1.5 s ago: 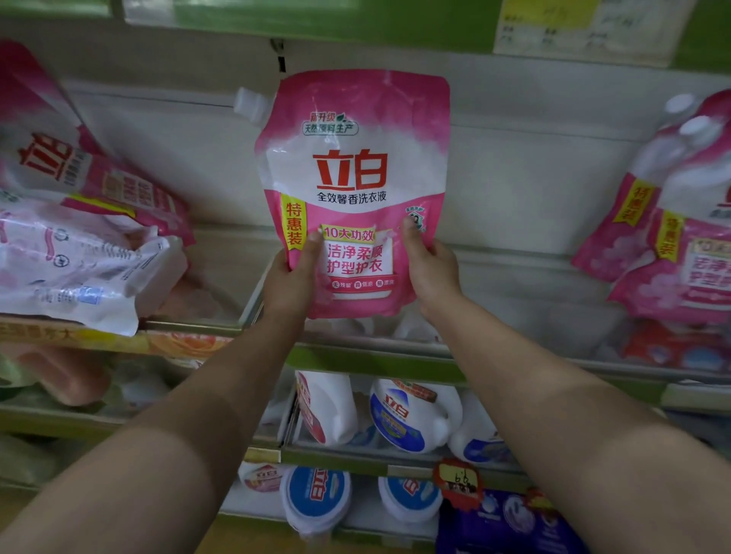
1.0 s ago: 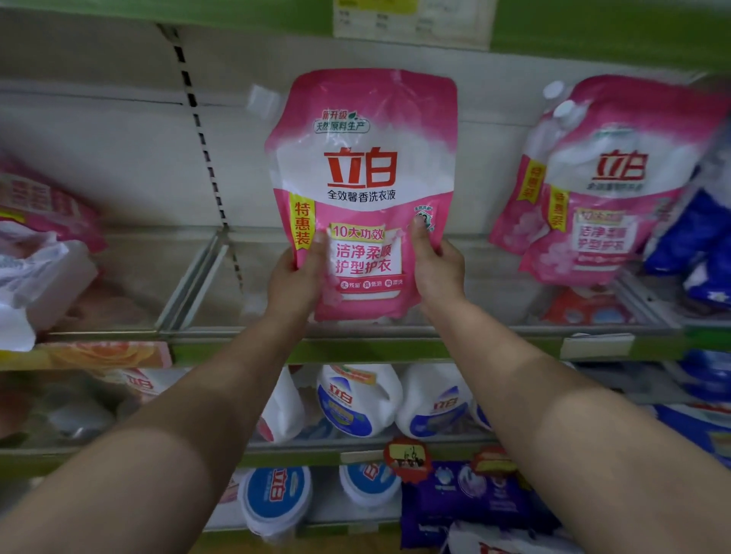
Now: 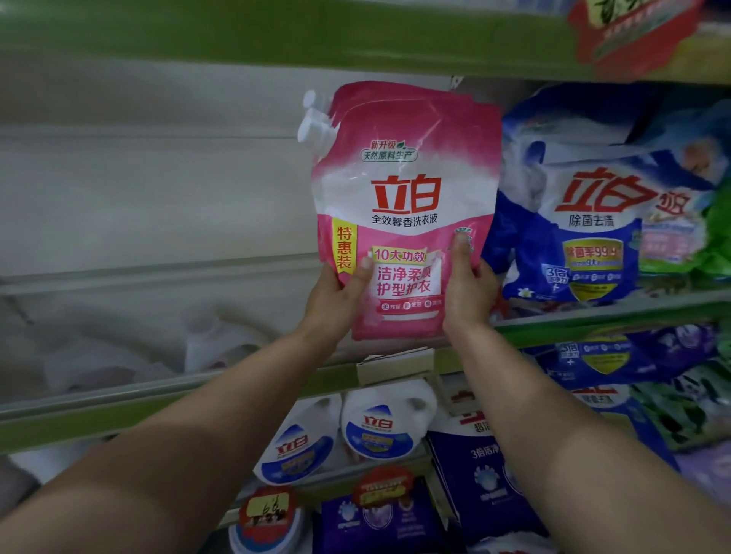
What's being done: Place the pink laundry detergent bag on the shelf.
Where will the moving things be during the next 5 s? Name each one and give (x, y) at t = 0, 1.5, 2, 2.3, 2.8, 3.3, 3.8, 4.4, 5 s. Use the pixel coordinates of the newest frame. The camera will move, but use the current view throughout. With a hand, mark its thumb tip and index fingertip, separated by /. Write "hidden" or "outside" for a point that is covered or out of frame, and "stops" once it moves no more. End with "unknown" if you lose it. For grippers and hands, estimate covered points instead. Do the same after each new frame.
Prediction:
pink spouted laundry detergent bag: (405, 217) (406, 211) (411, 213) (410, 213) (422, 210) (440, 211) (440, 211) hidden hidden
left hand: (375, 258)/(372, 252) (404, 302)/(374, 263) (387, 276)/(380, 264) (376, 267)/(380, 266) (365, 272)/(372, 269) (273, 294)/(278, 307) outside outside outside
right hand: (453, 233)/(441, 248) (484, 187)/(465, 202) (480, 221)/(457, 229) (474, 226)/(450, 236) (476, 228)/(485, 244) (346, 289)/(350, 287) (104, 342)/(108, 329) outside outside

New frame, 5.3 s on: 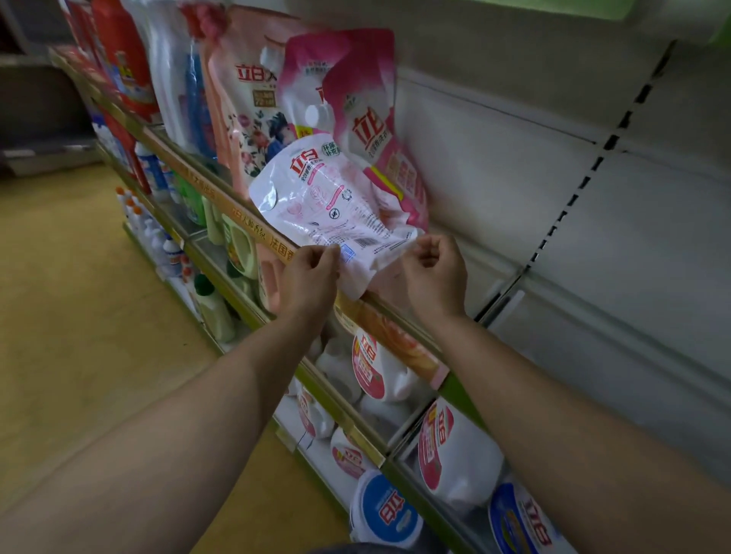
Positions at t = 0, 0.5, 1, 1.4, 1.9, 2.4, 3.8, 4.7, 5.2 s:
pink spouted laundry detergent bag: (333, 210) (327, 209) (325, 206) (336, 213) (375, 218) (399, 225) (564, 240) (591, 250) (576, 256)
left hand: (335, 240)/(341, 254) (303, 210)/(305, 223) (288, 199)/(288, 212) (284, 198)/(283, 210) (349, 211)/(333, 213) (403, 241)/(384, 225) (462, 214)/(473, 221) (475, 218)/(490, 249) (462, 241)/(483, 266)
right hand: (407, 251)/(413, 245) (360, 209)/(382, 205) (354, 212)/(369, 221) (375, 205)/(380, 212) (436, 225)/(428, 252) (448, 224)/(451, 252) (568, 303)/(564, 294) (635, 309)/(589, 312) (670, 321)/(620, 322)

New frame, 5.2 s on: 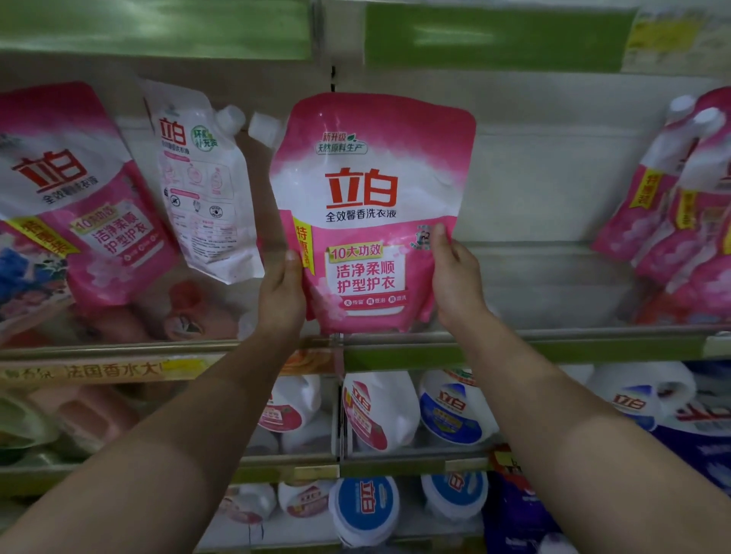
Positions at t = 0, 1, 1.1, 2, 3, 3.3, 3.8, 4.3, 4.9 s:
pink spouted laundry detergent bag: (365, 215) (369, 216) (368, 214) (553, 194) (565, 174) (565, 174) (567, 170) (563, 172) (550, 172)
left hand: (285, 247)/(313, 257) (362, 298)/(326, 263) (365, 304)/(323, 263) (544, 259)/(505, 234) (563, 228)/(521, 209) (562, 227)/(515, 208) (530, 211)/(524, 219) (502, 230)/(509, 229) (485, 229)/(487, 228)
right hand: (433, 225)/(413, 241) (435, 261)/(414, 268) (436, 261)/(413, 267) (597, 234)/(577, 238) (612, 206)/(587, 216) (612, 206)/(586, 222) (602, 215)/(593, 222) (602, 219)/(595, 224) (597, 216)/(586, 220)

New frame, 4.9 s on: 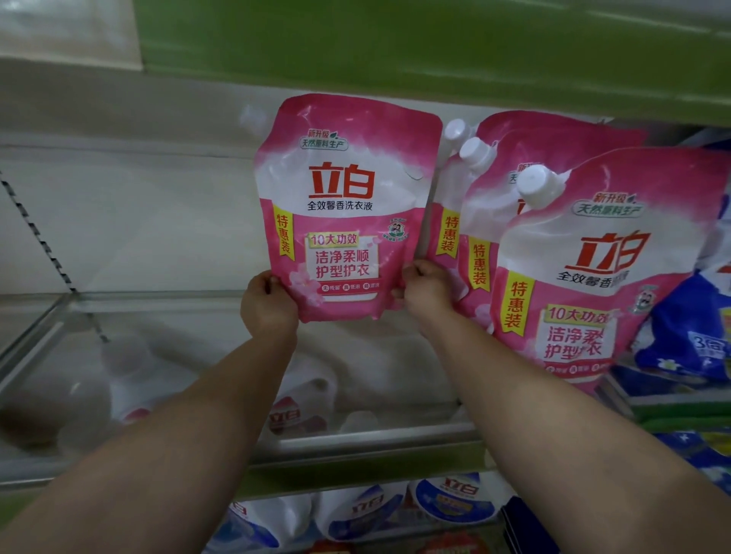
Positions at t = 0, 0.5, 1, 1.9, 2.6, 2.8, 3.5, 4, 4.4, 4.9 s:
pink spouted laundry detergent bag: outside outside outside outside outside outside outside outside outside (115, 275)
left hand: (267, 278)/(280, 275) (260, 287)/(265, 282) (132, 310)/(139, 316) outside outside outside outside outside outside outside/(71, 318)
right hand: (409, 263)/(397, 268) (396, 262)/(398, 267) (233, 300)/(236, 294) outside outside outside outside/(37, 270) (16, 297)/(19, 322) (66, 298)/(67, 324) (215, 290)/(207, 301)

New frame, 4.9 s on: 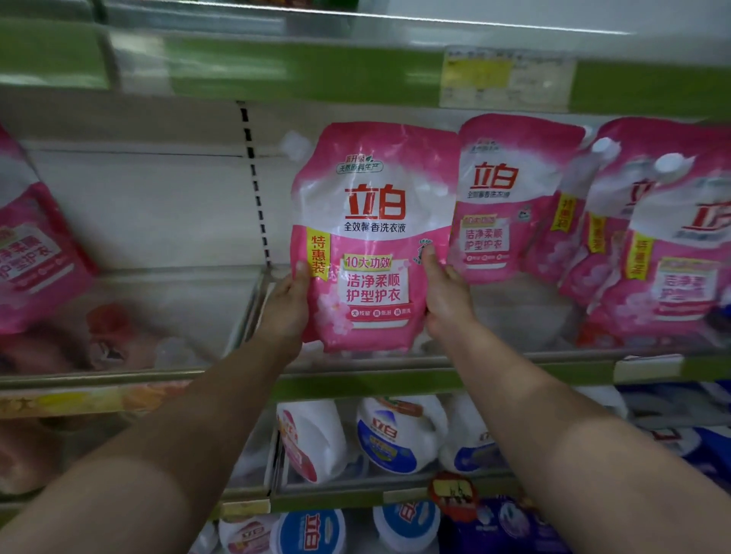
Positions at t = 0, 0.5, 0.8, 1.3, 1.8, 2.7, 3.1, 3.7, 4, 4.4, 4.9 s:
pink spouted laundry detergent bag: (375, 234) (457, 221) (482, 219) (481, 219) (475, 216) (481, 221) (474, 219) (471, 218) (472, 217) (478, 212) (492, 212)
left hand: (302, 256)/(329, 267) (398, 237)/(419, 253) (429, 231)/(448, 246) (436, 227)/(449, 239) (444, 153)/(458, 173) (461, 263)/(459, 260) (453, 257)/(449, 257) (452, 259)/(447, 263) (454, 260)/(443, 265) (454, 271)/(431, 270) (397, 286)/(372, 276)
right hand: (420, 248)/(407, 259) (504, 235)/(487, 247) (533, 228)/(516, 238) (551, 218)/(522, 233) (547, 214)/(529, 226) (503, 275)/(513, 256) (495, 270)/(510, 254) (495, 271)/(509, 255) (497, 272)/(509, 257) (505, 271)/(537, 258) (416, 289)/(433, 272)

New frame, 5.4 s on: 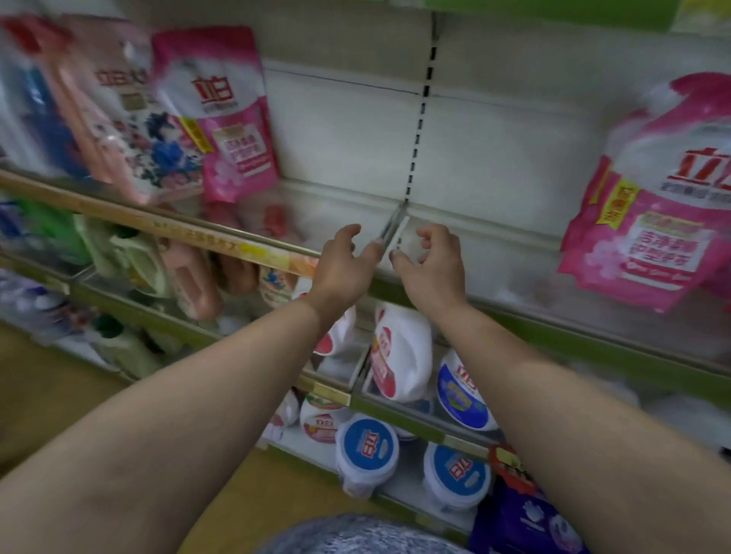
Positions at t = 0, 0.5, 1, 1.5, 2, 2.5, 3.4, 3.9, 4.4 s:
pink spouted laundry detergent bag: (219, 112) (219, 112) (219, 112) (227, 113) (231, 115) (283, 129) (338, 144) (337, 146) (411, 159)
left hand: (376, 234)/(357, 222) (279, 214)/(260, 206) (234, 180)/(207, 176) (231, 154)/(201, 147) (236, 156)/(228, 149) (261, 171)/(262, 166) (279, 170)/(297, 183) (288, 169)/(300, 181) (359, 184)/(368, 178)
right hand: (393, 248)/(416, 228) (301, 230)/(324, 208) (280, 212)/(300, 194) (268, 197)/(292, 181) (278, 198)/(304, 184) (295, 173)/(334, 170) (347, 172)/(339, 180) (344, 170)/(346, 181) (423, 185)/(413, 196)

